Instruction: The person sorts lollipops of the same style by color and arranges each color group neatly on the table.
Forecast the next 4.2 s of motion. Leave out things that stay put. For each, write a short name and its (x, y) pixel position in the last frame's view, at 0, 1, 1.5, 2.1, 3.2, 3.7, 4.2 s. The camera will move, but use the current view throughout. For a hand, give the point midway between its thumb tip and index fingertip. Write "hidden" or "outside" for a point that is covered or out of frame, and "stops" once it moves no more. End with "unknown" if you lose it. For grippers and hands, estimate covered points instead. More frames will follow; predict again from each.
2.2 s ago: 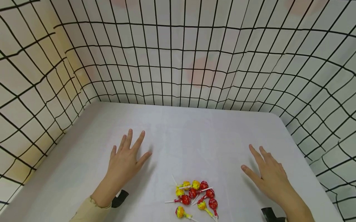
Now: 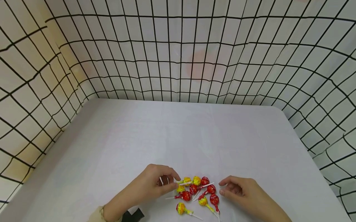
left hand: (181, 185) (187, 200) stops
right hand: (221, 189) (221, 195) (220, 197) (219, 198) stops

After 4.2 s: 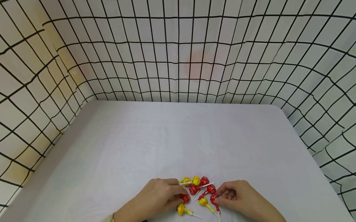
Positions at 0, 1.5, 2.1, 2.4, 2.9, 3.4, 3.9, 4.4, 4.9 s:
red lollipop: (215, 200) (219, 197) (221, 195) (221, 193) (225, 176) (218, 151) (208, 136) (196, 124) (189, 122)
red lollipop: (186, 199) (183, 200) (181, 199) (181, 200) stops
left hand: (188, 199) (185, 201) stops
right hand: (219, 199) (222, 196) (223, 194) (223, 192) (227, 175) (222, 151) (212, 135) (199, 124) (192, 120)

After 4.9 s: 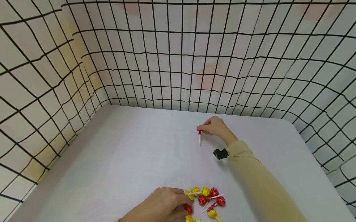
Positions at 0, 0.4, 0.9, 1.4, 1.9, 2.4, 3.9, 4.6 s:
right hand: (202, 129) (200, 128) (199, 129) (199, 128) (199, 128) (202, 128) (214, 143) (223, 164)

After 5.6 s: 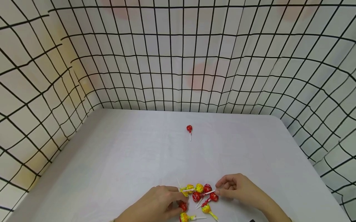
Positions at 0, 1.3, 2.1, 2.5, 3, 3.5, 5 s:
red lollipop: (183, 206) (183, 207) (183, 207) (182, 205) (176, 186) (175, 163) (172, 133)
left hand: (188, 208) (189, 209) (190, 209) (189, 207) (181, 188) (179, 163) (175, 131)

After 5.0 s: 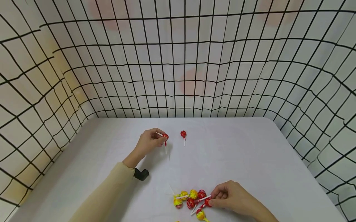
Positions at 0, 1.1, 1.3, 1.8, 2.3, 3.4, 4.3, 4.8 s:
red lollipop: (165, 138) (169, 134) stops
left hand: (169, 137) (173, 133) (174, 132) (175, 132) (176, 133) (174, 133) (181, 142) (185, 164)

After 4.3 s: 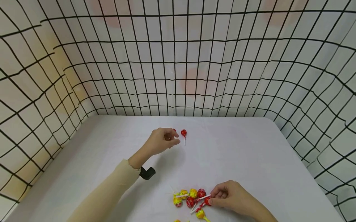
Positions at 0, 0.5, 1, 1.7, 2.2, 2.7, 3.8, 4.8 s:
left hand: (181, 141) (186, 163) (188, 189) (190, 199) (191, 201) (192, 204) (193, 204) (194, 207)

